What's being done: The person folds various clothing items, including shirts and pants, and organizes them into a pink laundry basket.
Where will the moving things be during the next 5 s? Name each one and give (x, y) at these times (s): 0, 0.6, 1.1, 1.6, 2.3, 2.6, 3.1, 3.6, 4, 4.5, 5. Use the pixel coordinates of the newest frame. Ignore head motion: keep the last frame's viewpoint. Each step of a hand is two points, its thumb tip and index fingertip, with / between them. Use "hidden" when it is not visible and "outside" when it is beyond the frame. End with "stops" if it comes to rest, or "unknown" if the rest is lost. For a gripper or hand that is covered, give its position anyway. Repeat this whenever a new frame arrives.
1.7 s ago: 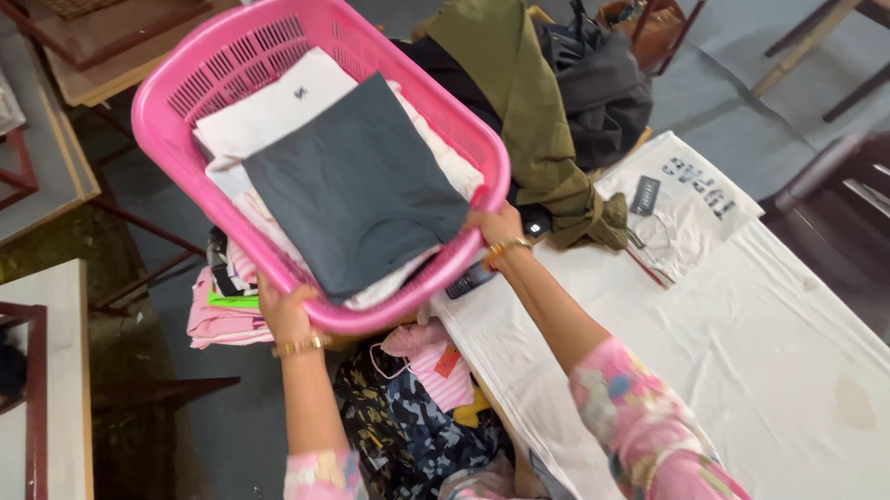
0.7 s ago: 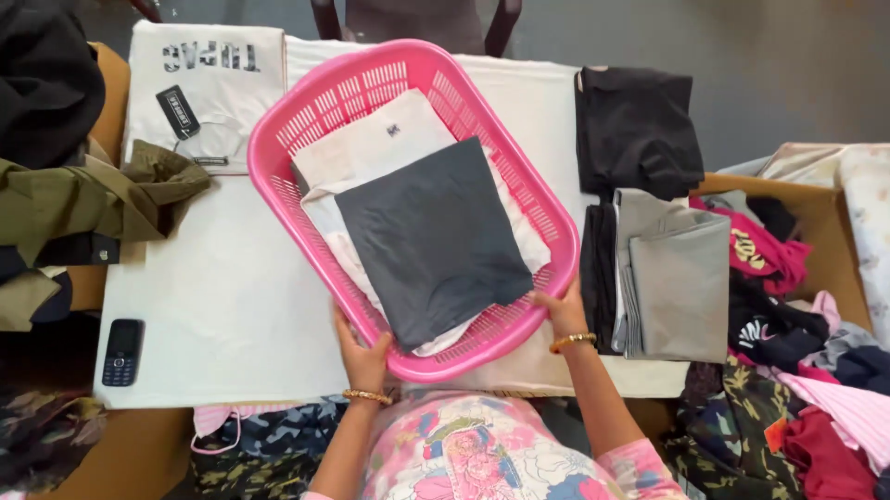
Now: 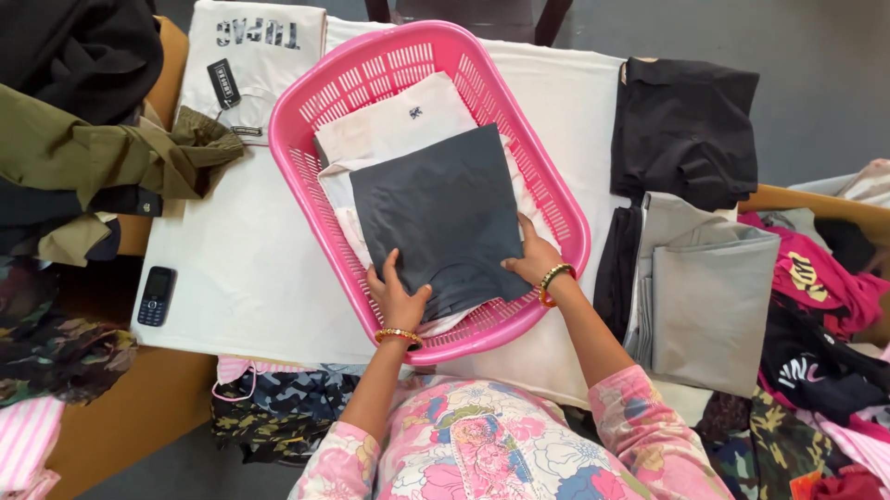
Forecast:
pink laundry basket: (430, 194) (430, 194) (430, 194) (430, 194) (430, 194) (430, 194) (430, 194) (430, 194) (430, 194) (435, 212) (415, 215)
folded dark grey t-shirt: (438, 222) (445, 224) (428, 223) (408, 104) (416, 178) (418, 169) (418, 169) (418, 169) (418, 169) (421, 185) (379, 199)
left hand: (427, 287)/(390, 251) (425, 289)/(392, 257) (342, 182)/(336, 131) (327, 161)/(326, 124) (404, 269)/(401, 244) (426, 258)/(428, 179) (429, 190)/(408, 143) (437, 156)/(439, 120) (338, 102)/(333, 81) (355, 252)/(319, 217) (329, 293)/(288, 254)
right hand: (504, 268)/(523, 212) (509, 271)/(525, 207) (524, 244)/(517, 205) (516, 109)/(509, 80) (505, 182)/(503, 162) (436, 183)/(443, 141) (434, 191)/(445, 151) (440, 188)/(455, 150) (485, 201)/(506, 158) (526, 319)/(548, 295) (526, 306)/(529, 280)

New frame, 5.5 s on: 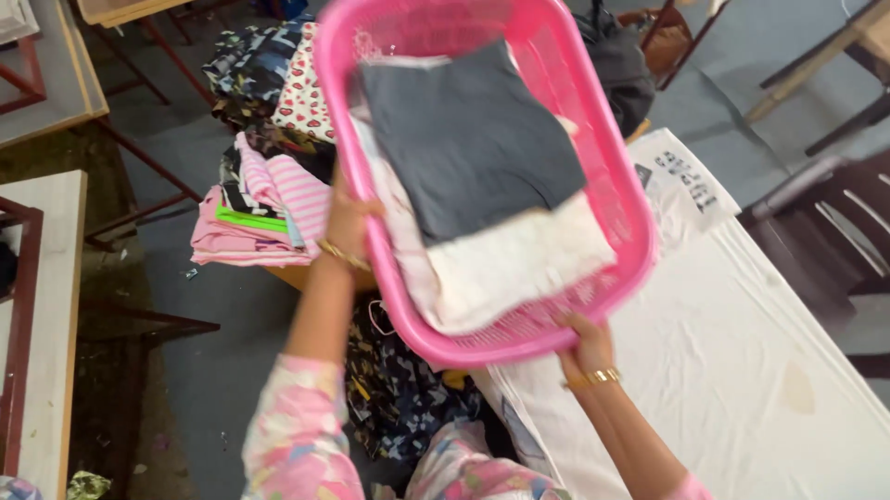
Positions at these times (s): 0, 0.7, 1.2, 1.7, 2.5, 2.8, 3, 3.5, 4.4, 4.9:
pink laundry basket: (484, 167) (270, 87) (313, 128) stops
folded dark grey t-shirt: (467, 142) (281, 76) (317, 72) hidden hidden hidden hidden hidden hidden hidden
olive green cargo pants: (517, 139) (517, 139) (517, 139) (517, 139) (517, 139) (490, 73) (526, 135) (653, 341) (579, 396) (625, 424)
left hand: (380, 207)/(359, 148) (174, 152)/(133, 97) (270, 215)/(222, 207) (507, 468)/(529, 466) (538, 236)/(551, 221) (535, 214)/(534, 210) (562, 332)/(573, 323) (627, 424)/(673, 387) (500, 363)/(499, 359) (545, 317)/(560, 326)
right hand: (564, 319)/(573, 297) (386, 325)/(374, 290) (590, 425)/(589, 403) outside outside outside/(598, 487) (580, 475)/(609, 454) (680, 470)/(703, 466) outside outside

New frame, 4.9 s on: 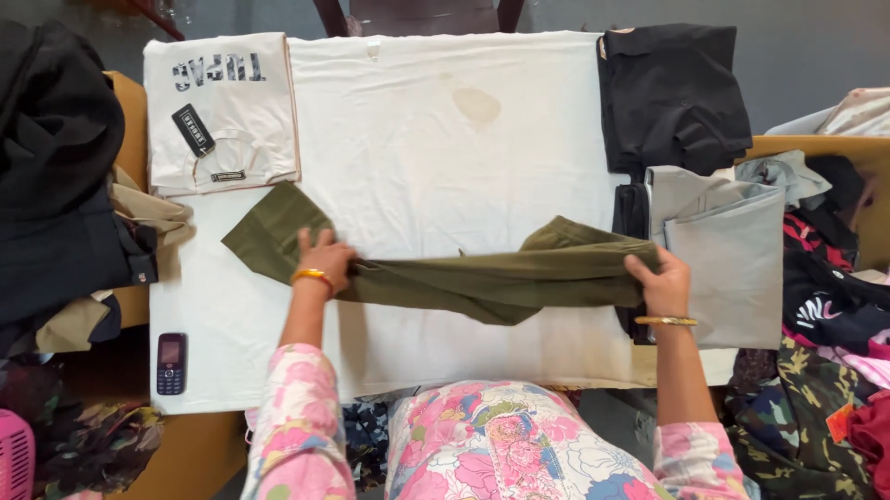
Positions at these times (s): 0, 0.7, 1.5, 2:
olive green cargo pants: (445, 281) (409, 236) (411, 246) (441, 201)
left hand: (338, 276)/(356, 261) (217, 316)/(224, 314) (302, 223)/(299, 233) (255, 242)/(241, 209)
right hand: (625, 257)/(625, 246) (636, 248)/(654, 235) (585, 302)/(584, 279) (670, 229)/(669, 215)

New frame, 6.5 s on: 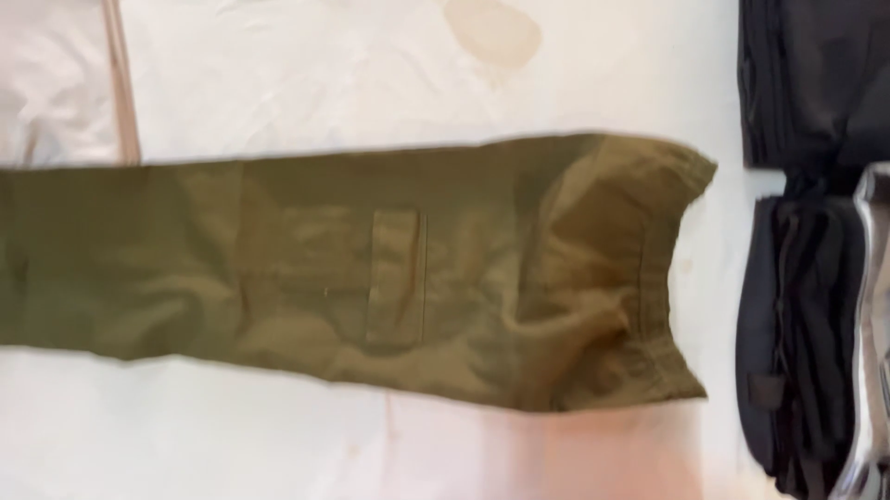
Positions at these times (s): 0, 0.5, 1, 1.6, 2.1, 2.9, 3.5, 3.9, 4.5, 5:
olive green cargo pants: (355, 271) (355, 271) (355, 271) (271, 218) (229, 266) (285, 301) stops

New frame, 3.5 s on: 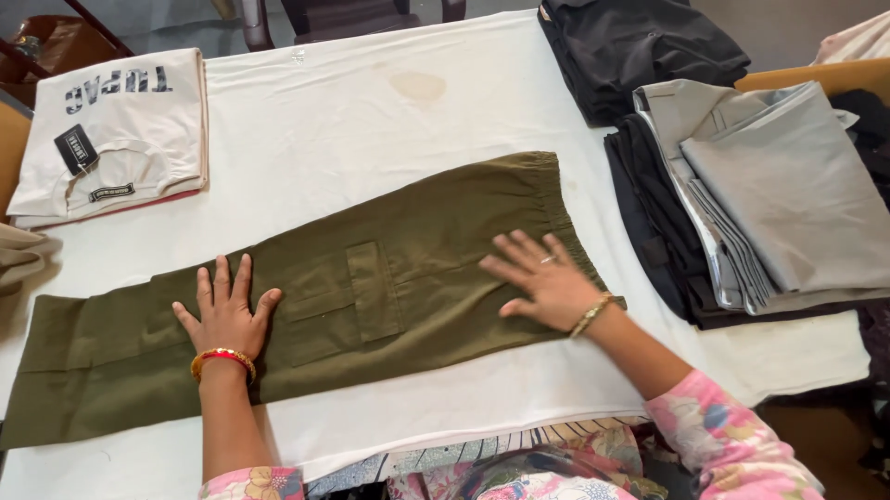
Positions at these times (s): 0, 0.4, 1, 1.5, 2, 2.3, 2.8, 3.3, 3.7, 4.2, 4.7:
olive green cargo pants: (341, 299) (341, 299) (341, 299) (341, 299) (338, 305) (332, 309) (402, 280) (407, 267) (420, 258) (418, 250) (434, 245)
left hand: (278, 291)/(245, 257) (276, 287)/(242, 254) (262, 285)/(227, 251) (146, 325)/(91, 315) (21, 409)/outside (136, 338)/(76, 299) (335, 334)/(342, 302) (376, 323)/(366, 285) (328, 336)/(300, 294) (258, 304)/(236, 283) (242, 259)/(225, 253)
right hand: (499, 319)/(486, 265) (470, 320)/(459, 254) (535, 356)/(521, 286) (416, 336)/(389, 285) (407, 342)/(376, 289) (405, 336)/(381, 284) (407, 321)/(387, 261) (404, 255)/(370, 252) (454, 238)/(428, 238) (481, 225)/(459, 215) (401, 303)/(377, 256)

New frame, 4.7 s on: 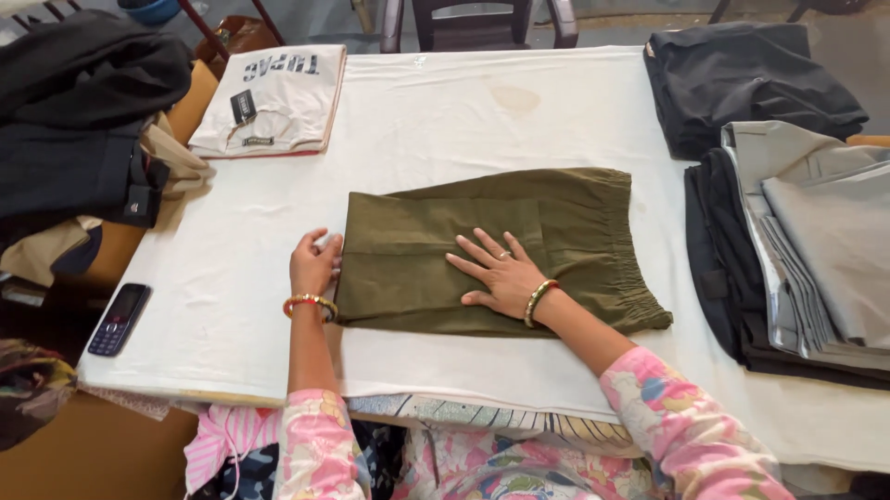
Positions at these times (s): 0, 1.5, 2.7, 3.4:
olive green cargo pants: (494, 253) (494, 253) (577, 245) (594, 251)
left hand: (339, 237)/(327, 230) (445, 264)/(435, 220) (553, 214)/(544, 161) (606, 255)/(614, 224)
right hand: (461, 300)/(449, 254) (527, 268)/(525, 219) (619, 211)/(610, 205) (633, 252)/(657, 202)

